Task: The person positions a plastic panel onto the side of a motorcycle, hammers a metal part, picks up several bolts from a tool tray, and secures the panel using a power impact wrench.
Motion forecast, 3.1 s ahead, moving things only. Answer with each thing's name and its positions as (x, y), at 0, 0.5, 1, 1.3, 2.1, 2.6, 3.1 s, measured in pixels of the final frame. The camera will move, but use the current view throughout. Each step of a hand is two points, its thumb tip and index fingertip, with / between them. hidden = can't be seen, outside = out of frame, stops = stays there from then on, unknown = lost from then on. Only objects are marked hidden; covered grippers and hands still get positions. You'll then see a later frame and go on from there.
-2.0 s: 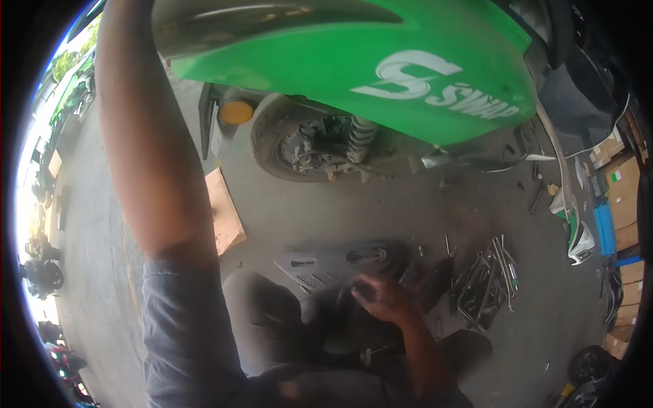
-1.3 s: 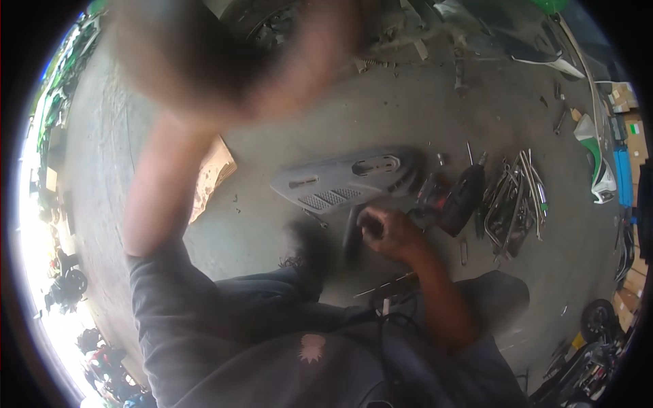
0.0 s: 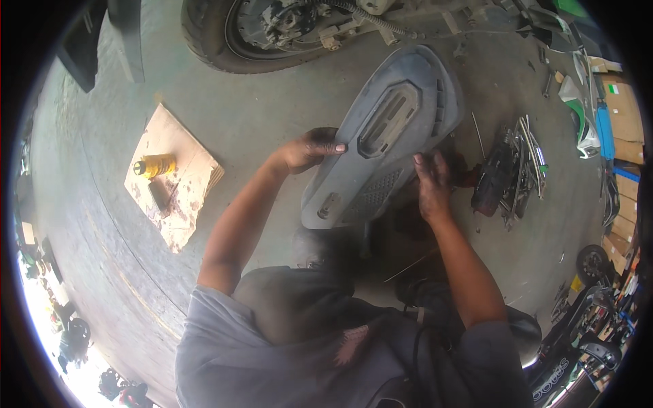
gray plastic panel with honeycomb pattern: (380, 143) (348, 128) (350, 76) (399, 70) (356, 94) (377, 134) (395, 17)
left hand: (344, 148)/(352, 142) (346, 160)/(350, 140) (329, 102)/(353, 93) (355, 90)/(376, 88) (361, 131)/(371, 123) (379, 153)/(392, 138) (307, 87)/(258, 61)
right hand: (417, 154)/(417, 158) (363, 95)/(371, 72) (475, 113)/(472, 108) (463, 103)/(467, 97) (465, 114)/(462, 109) (466, 114)/(430, 102) (482, 27)/(438, 27)

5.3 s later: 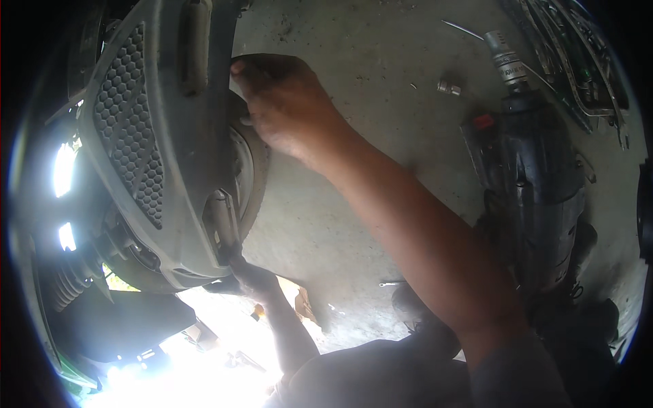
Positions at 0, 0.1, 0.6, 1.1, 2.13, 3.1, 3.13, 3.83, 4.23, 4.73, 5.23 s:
gray plastic panel with honeycomb pattern: (168, 143) (176, 137) (166, 155) (178, 162) (184, 182) (174, 154) (173, 152) (182, 157) (337, 227) (331, 217) (323, 222)
ball-peen hammer: (411, 258) (411, 258) (411, 258) (411, 258) (411, 258) (411, 258) (411, 258) (411, 258) (411, 258) (416, 215) (298, 301)
small metal bolt: hidden hidden hidden hidden hidden hidden hidden (302, 139) (375, 163) (432, 186) (432, 186)
left hand: (234, 245)/(213, 263) (238, 244)/(216, 259) (236, 248)/(216, 268) (240, 259)/(227, 256) (241, 240)/(213, 255) (237, 250)/(209, 266) (234, 250)/(208, 270) (246, 252)/(223, 269) (331, 305)/(308, 302) (346, 283)/(335, 293) (341, 268)/(321, 270)
right hand: (251, 57)/(245, 67) (242, 62)/(238, 70) (231, 97)/(222, 95) (241, 127)/(235, 115) (238, 101)/(251, 113) (232, 115)/(234, 126) (233, 115)/(233, 128) (300, 143)/(293, 139) (426, 196)/(423, 177) (429, 243)/(444, 210) (388, 263)/(413, 219)

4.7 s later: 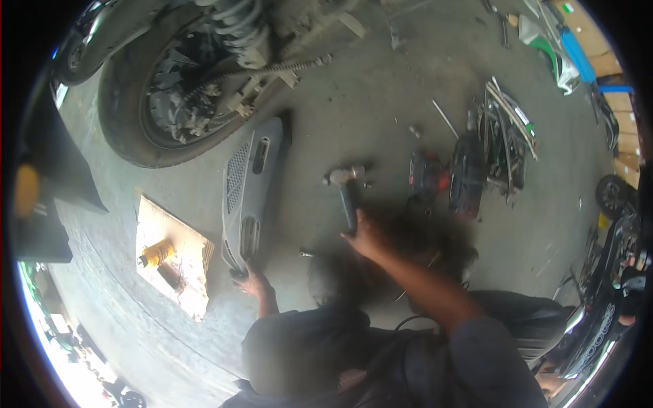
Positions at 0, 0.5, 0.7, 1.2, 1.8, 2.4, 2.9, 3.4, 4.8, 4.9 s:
ball-peen hammer: (347, 202) (358, 168) (392, 103) (387, 123) (402, 94) (373, 178) (391, 80) (409, 125) (408, 93) (395, 133)
left hand: (244, 262)/(225, 273) (249, 241)/(227, 239) stops
right hand: (342, 233)/(359, 212) (383, 183)/(401, 164) (420, 127)/(435, 105) (420, 130)/(428, 107) (426, 116)/(441, 97) (406, 163)/(419, 136) (412, 155)/(429, 135) (424, 127)/(431, 108) (420, 133)/(444, 117) (412, 149)/(434, 127)

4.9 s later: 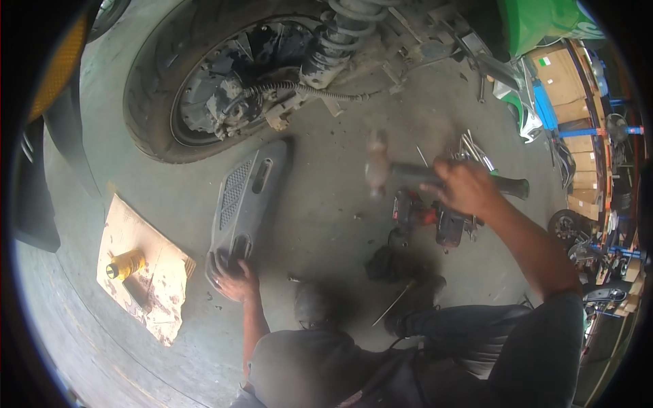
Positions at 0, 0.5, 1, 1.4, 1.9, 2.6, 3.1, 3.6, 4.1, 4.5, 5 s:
gray plastic panel with honeycomb pattern: (246, 202) (244, 210) (236, 213) (305, 198) (311, 72) (294, 51) (301, 63) (318, 61) (302, 42) (297, 40) (294, 37)
ball-peen hammer: (416, 175) (381, 252) (340, 262) stops
small metal bolt: (357, 216) (357, 216) (357, 216) (375, 178) (403, 116) (414, 88) (415, 89) (416, 90) (417, 91) (424, 93) (435, 101)
left hand: (237, 262)/(216, 252) (232, 267)/(194, 259) (224, 284)/(190, 271) (244, 285)/(182, 263) (257, 161)/(208, 117) (242, 147)/(216, 96) (271, 143)/(240, 78) (284, 136)/(260, 84) (256, 145)/(217, 97) (248, 144)/(209, 94) (250, 142)/(207, 99)
right hand: (427, 191)/(444, 175) (390, 262)/(404, 242) (351, 241)/(357, 230) (355, 223)/(357, 218) (397, 123)/(402, 121) (407, 92)/(415, 94) unknown

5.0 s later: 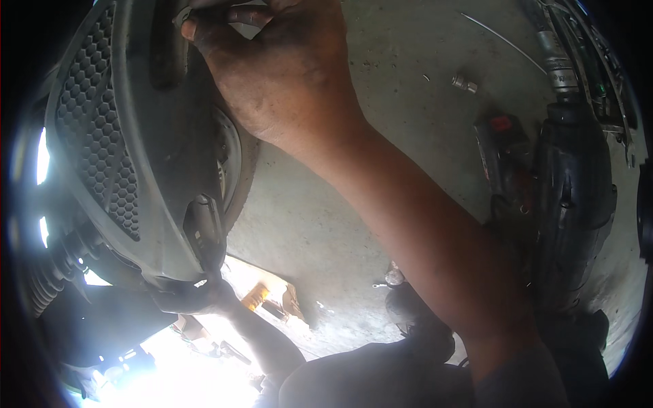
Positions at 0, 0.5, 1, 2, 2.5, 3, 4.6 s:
gray plastic panel with honeycomb pattern: (138, 143) (137, 154) (136, 141) (152, 138) (153, 135) (161, 128) (164, 128)
small metal bolt: (183, 16) (170, 33) (159, 49) (164, 55) (166, 58) (169, 55) (160, 57)
left hand: (203, 248)/(148, 282) (208, 248)/(147, 281) (214, 246)/(153, 274) (213, 246)/(152, 279) (211, 245)/(167, 271) (213, 241)/(160, 278) (222, 236)/(162, 277)
right hand: (205, 9)/(203, 0) (198, 7)/(199, 3) (181, 36)/(182, 18) (185, 61)/(183, 56) (182, 65)/(186, 58) (184, 62)/(192, 51) (171, 51)/(171, 24)

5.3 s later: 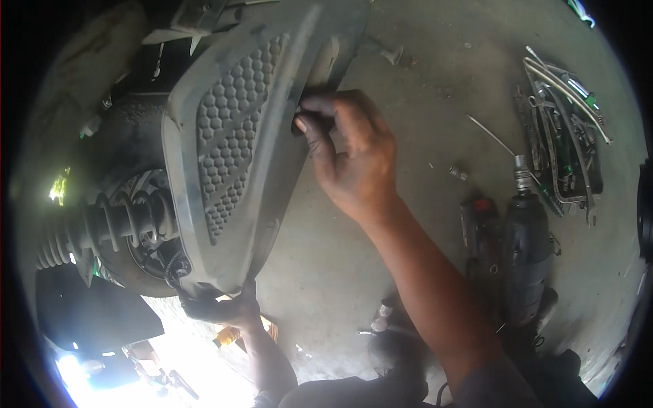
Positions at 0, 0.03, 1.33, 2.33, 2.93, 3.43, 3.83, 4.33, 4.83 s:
gray plastic panel with honeycomb pattern: (253, 143) (252, 139) (212, 143) (226, 134) (229, 134) (258, 132) (261, 136) (249, 135) (220, 137)
small metal bolt: (299, 110) (296, 109) (288, 100) hidden hidden hidden hidden (296, 103) (296, 103)
left hand: (244, 261)/(177, 285) (244, 261)/(177, 285) (232, 261)/(173, 285) (231, 256)/(184, 279) (233, 256)/(178, 280) (244, 252)/(188, 278) (246, 252)/(187, 276) (245, 252)/(181, 273) (230, 255)/(182, 273)
right hand: (295, 119)/(307, 106) (294, 117)/(306, 105) (289, 111)/(297, 102) (294, 112)/(301, 98) (293, 114)/(302, 100) (303, 114)/(309, 94) (299, 116)/(309, 97) (373, 154)/(378, 124) (561, 148)/(568, 143)

